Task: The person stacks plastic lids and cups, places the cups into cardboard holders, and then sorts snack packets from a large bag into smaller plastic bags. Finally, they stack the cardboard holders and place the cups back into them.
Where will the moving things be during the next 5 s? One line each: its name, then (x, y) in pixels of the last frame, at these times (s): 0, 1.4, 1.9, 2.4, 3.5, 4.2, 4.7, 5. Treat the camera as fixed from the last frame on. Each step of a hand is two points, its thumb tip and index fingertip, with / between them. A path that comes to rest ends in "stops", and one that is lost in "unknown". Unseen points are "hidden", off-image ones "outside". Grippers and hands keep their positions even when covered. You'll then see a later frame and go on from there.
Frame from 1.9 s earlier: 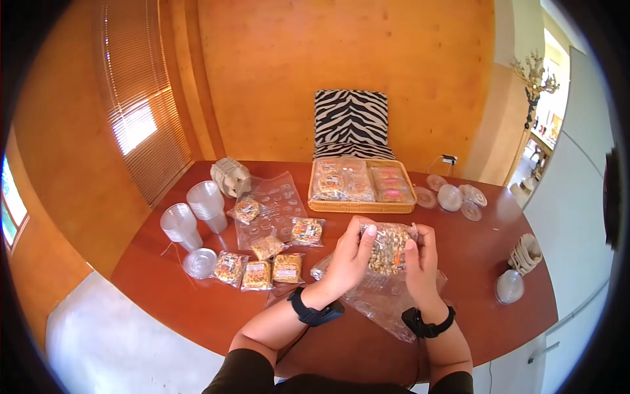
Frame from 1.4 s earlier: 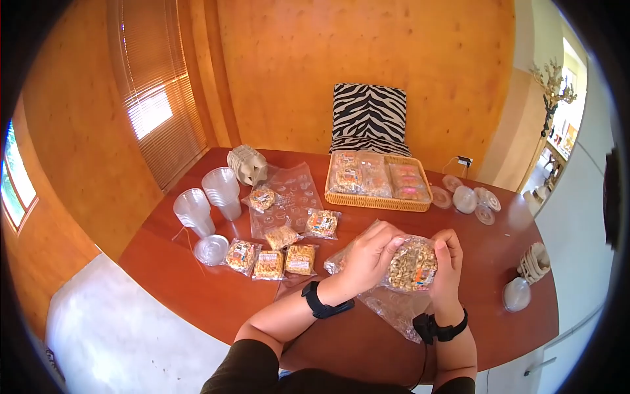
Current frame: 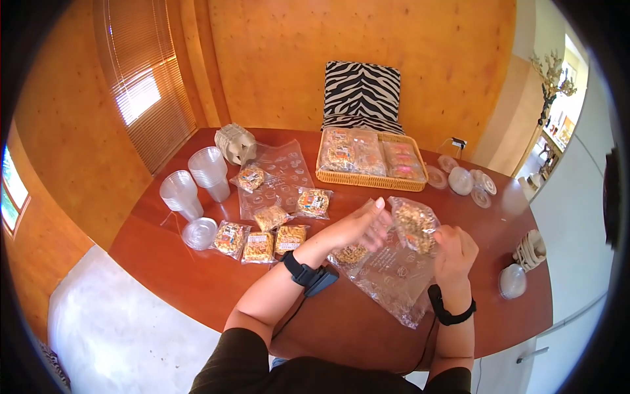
round snack packet: (416, 228) (390, 236) (385, 245) (468, 264) (402, 246) (398, 240) stops
round snack packet: (313, 202) (313, 202) (313, 202) (313, 202) (313, 202) (313, 202) (318, 202) (329, 198)
clear plastic bag with round snacks: (386, 271) (386, 271) (386, 271) (386, 271) (388, 261) (384, 251) (388, 265) (388, 265)
left hand: (377, 196)/(389, 222) (378, 215)/(375, 216) (374, 218)/(371, 218) (417, 286)/(412, 272) (398, 290)/(403, 276) (353, 254)/(368, 234) (318, 202)/(307, 182) (329, 200)/(316, 168)
right hand: (434, 232)/(437, 233) (433, 224)/(429, 226) (440, 248)/(446, 249) (506, 251)/(503, 258) (430, 267)/(428, 261) (405, 281)/(405, 252) (451, 274)/(453, 241) (417, 277)/(418, 244)

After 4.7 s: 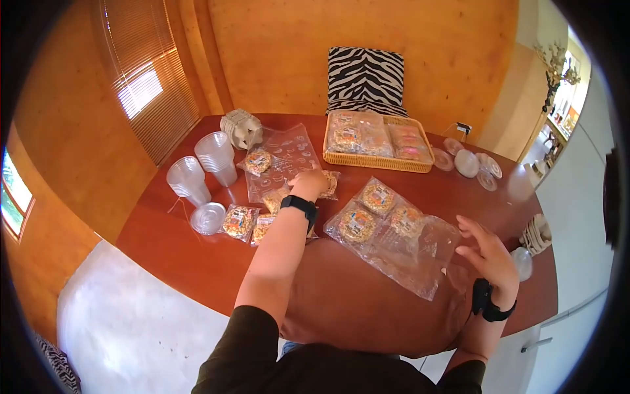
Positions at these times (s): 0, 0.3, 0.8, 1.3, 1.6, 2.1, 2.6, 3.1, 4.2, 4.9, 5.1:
round snack packet: (326, 184) (338, 179) (427, 196) (431, 218) (428, 220) (464, 232) (439, 269) (400, 250) (389, 243) stops
round snack packet: (258, 162) (258, 162) (258, 162) (258, 162) (258, 162) (258, 162) (258, 162) (258, 162) (258, 162) (280, 145) (347, 143)
left hand: (326, 183)/(314, 165) (337, 181)/(323, 150) (412, 197)/(410, 184) (406, 205)/(398, 202) (402, 199)/(394, 201) (411, 221)/(417, 205) (348, 227)/(355, 199) (341, 230)/(357, 204) (363, 209)/(370, 190) (286, 155)/(282, 145) (346, 138)/(347, 135)
right hand: (460, 252)/(462, 219) (428, 253)/(427, 221) (436, 212)/(432, 199) (463, 208)/(447, 214) (449, 217)/(454, 220) (484, 220)/(490, 221) (454, 253)/(458, 256) (421, 245)/(420, 251) (446, 220)/(449, 207) (431, 229)/(435, 209) (427, 216)/(431, 197)

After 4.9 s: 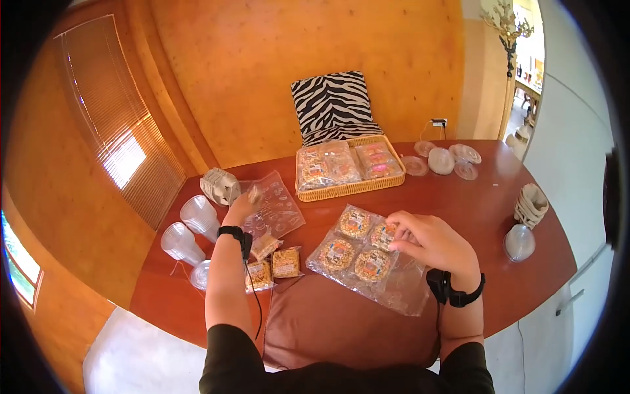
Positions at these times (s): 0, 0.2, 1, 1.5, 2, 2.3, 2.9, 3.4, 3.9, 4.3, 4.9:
round snack packet: (254, 196) (303, 185) (364, 221) (361, 219) (367, 243) (364, 223) (432, 222) (444, 275) (424, 252) hidden hidden
left hand: (262, 204)/(257, 195) (300, 181)/(304, 176) (338, 205)/(337, 209) (332, 199)/(340, 205) (354, 214)/(372, 214) (351, 219)/(358, 201) (379, 258)/(393, 239) (418, 279)/(424, 273) (416, 268)/(423, 261) (416, 271)/(420, 265) (336, 241)/(343, 217)
right hand: (393, 247)/(394, 226) (387, 235)/(391, 214) (395, 198)/(394, 200) (397, 204)/(395, 203) (384, 229)/(380, 230) (392, 223)/(386, 219) (449, 223)/(461, 196) (453, 263)/(451, 258) (428, 238)/(429, 241) (410, 247)/(402, 243) (382, 247)/(375, 234)

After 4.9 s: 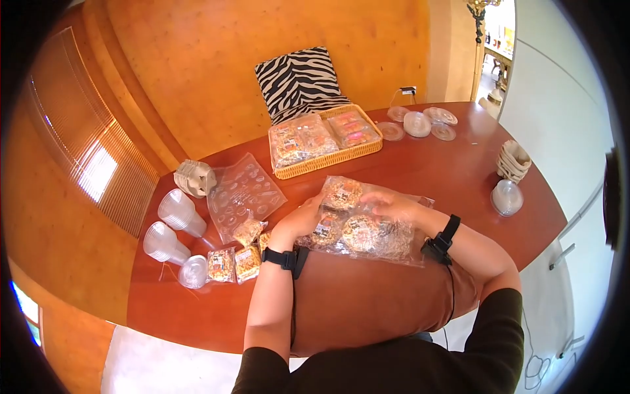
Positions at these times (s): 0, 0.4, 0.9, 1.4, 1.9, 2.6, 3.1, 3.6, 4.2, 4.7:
round snack packet: (220, 265) (220, 265) (220, 265) (223, 266) (225, 267) (259, 206) (390, 184) (382, 196) (392, 198) (444, 216)
left hand: (322, 214)/(326, 189) (323, 218)/(336, 190) (329, 219)/(333, 191) (246, 225)/(231, 203) (232, 268)/(222, 241) (261, 206)/(252, 183) (356, 170)/(361, 169) (352, 176)/(350, 182) (365, 178)/(356, 173) (309, 217)/(305, 196)
right hand: (371, 214)/(361, 202) (368, 215)/(357, 194) (375, 228)/(378, 218) (426, 220)/(424, 211) (414, 218)/(409, 201) (394, 218)/(384, 196) (416, 167)/(408, 166) (417, 174)/(408, 164) (420, 177)/(418, 174) (456, 197)/(457, 206)

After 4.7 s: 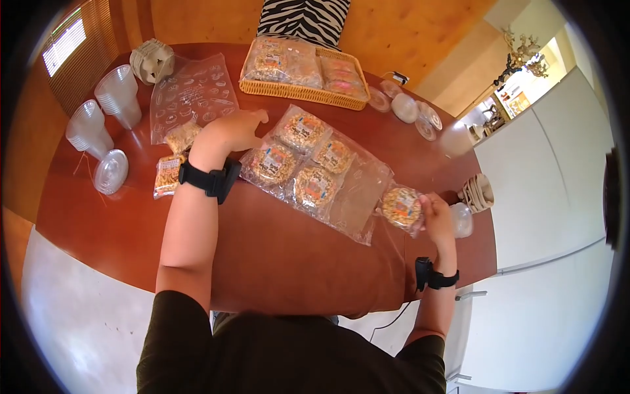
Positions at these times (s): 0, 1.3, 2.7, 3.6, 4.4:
round snack packet: (335, 156) (335, 156) (335, 156) (343, 148) (317, 124)
round snack packet: (402, 207) (328, 183) (322, 196) (348, 183) (348, 149)
clear plastic bag with round snacks: (317, 172) (321, 170) (326, 174) (355, 167) (328, 146)
left hand: (262, 144)/(267, 119) (289, 158)/(302, 121) (287, 135)/(286, 103) (366, 139)/(356, 135) (327, 102)/(318, 105)
right hand: (423, 195)/(419, 203) (344, 174)/(344, 180) (394, 202)/(383, 201) (414, 211)/(412, 213) (376, 142)/(377, 146)

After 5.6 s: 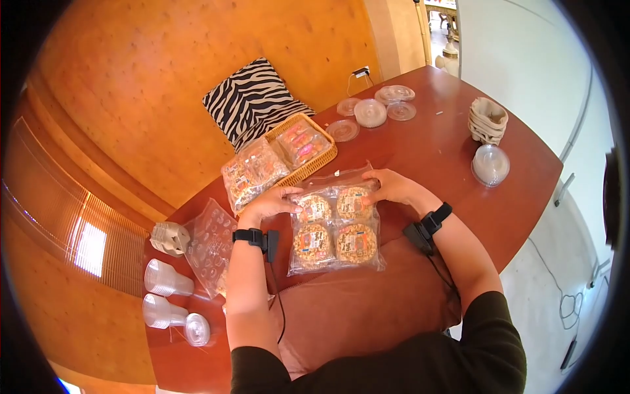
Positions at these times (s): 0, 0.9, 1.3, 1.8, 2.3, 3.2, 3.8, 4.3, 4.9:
round snack packet: (313, 209) (328, 198) (326, 202) (327, 201) (322, 207) hidden hidden hidden hidden
round snack packet: (354, 203) (367, 187) (366, 190) (366, 191) (360, 193) hidden hidden hidden hidden
clear plastic bag with round snacks: (335, 222) (352, 214) (351, 219) (351, 217) (346, 223) (242, 169) (238, 176) stops
clear plastic bag with white print: (210, 243) (210, 243) (210, 243) (210, 243) (210, 243) (210, 243) (210, 243) (210, 243) (217, 230)
left hand: (300, 208)/(302, 194) (316, 198)/(299, 180) (351, 228)/(340, 199) (316, 218)/(299, 208) (319, 226)/(319, 222) (218, 170)/(225, 173) (210, 189)/(215, 192) (236, 270)/(226, 257) (237, 255)/(230, 248)
right hand: (364, 203)/(361, 180) (385, 174)/(393, 160) (356, 228)/(355, 195) (388, 191)/(391, 180) (373, 206)/(368, 204) (241, 146)/(254, 145) (273, 193)/(269, 176) (298, 277)/(283, 255) (305, 269)/(291, 246)

